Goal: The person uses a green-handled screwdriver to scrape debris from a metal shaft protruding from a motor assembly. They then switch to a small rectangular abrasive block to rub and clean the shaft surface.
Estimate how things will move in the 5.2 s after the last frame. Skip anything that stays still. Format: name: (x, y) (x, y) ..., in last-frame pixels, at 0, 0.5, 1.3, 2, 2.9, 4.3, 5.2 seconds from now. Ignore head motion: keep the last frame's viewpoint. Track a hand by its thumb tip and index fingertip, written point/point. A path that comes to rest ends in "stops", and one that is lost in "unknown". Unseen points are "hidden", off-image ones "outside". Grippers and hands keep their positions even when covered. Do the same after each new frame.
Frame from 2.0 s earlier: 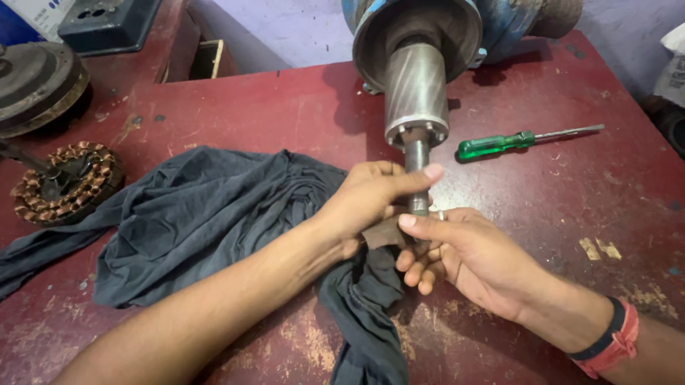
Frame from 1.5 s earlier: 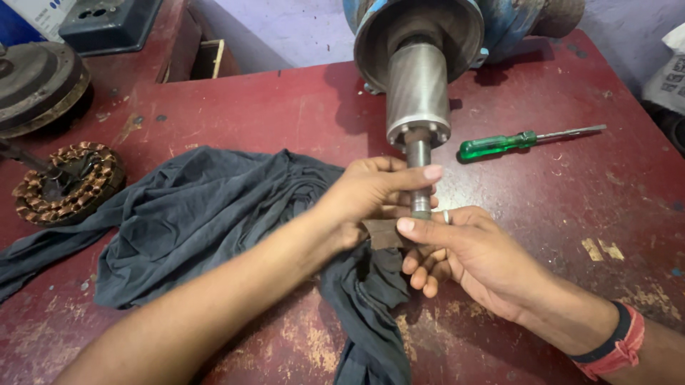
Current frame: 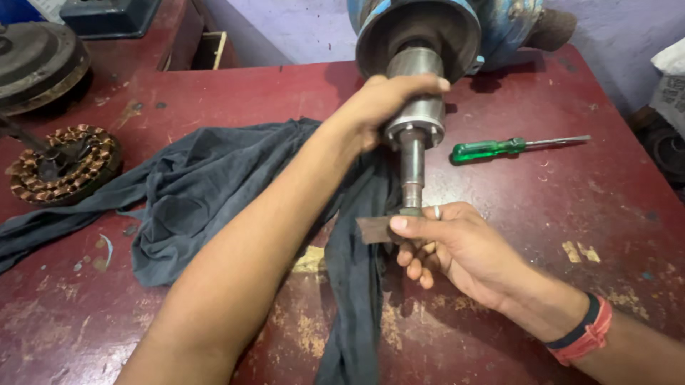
left hand: (446, 85)/(438, 97) (447, 88)/(427, 104) (445, 77)/(431, 93) (441, 75)/(437, 91) (442, 79)/(426, 97) (440, 73)/(396, 90) (447, 42)/(452, 70)

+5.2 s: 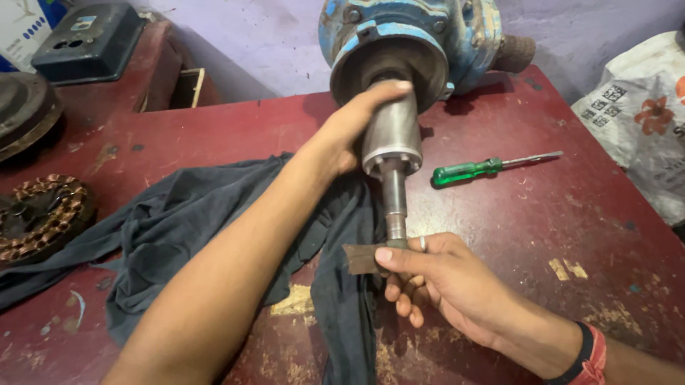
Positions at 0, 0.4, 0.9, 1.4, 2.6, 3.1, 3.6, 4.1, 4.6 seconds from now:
brown abrasive strip: (370, 259) (373, 259) (370, 263) (374, 261) (391, 280) (396, 281) (385, 271) (393, 312) (453, 273)
blue motor assembly with rotor shaft: (392, 104) (390, 107) (389, 107) (392, 105) (391, 106) (391, 124) (392, 122) (392, 118) (399, 111)
left hand: (411, 82)/(419, 105) (388, 81)/(412, 99) (388, 82)/(408, 99) (395, 81)/(417, 96) (371, 125)/(414, 132) (388, 139)/(408, 144) (386, 132)/(409, 137) (392, 123)/(407, 145) (381, 164)/(405, 140)
right hand: (388, 254)/(383, 273) (388, 253)/(381, 271) (385, 256)/(385, 276) (387, 256)/(386, 275) (413, 262)/(407, 285) (435, 233)/(390, 266) (396, 268)/(384, 287) (407, 320)/(411, 322) (481, 169)/(502, 193)

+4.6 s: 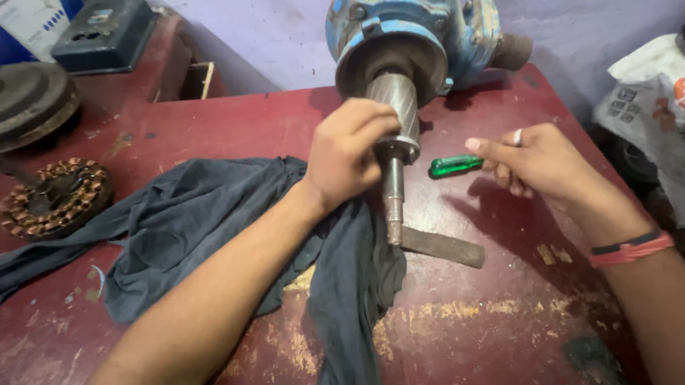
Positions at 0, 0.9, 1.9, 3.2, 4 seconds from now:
green-handled screwdriver: (482, 161) (490, 162) (482, 162) (650, 6) outside
blue motor assembly with rotor shaft: (393, 94) (404, 93) (407, 86) (393, 35) (386, 16)
left hand: (376, 145)/(397, 121) (441, 213)/(417, 213) (486, 147)/(443, 169) (476, 6)/(440, 38) (449, 11)/(444, 23)
right hand: (471, 154)/(491, 177) (501, 144)/(486, 139) (496, 145)/(483, 138) (562, 42)/(546, 46) outside

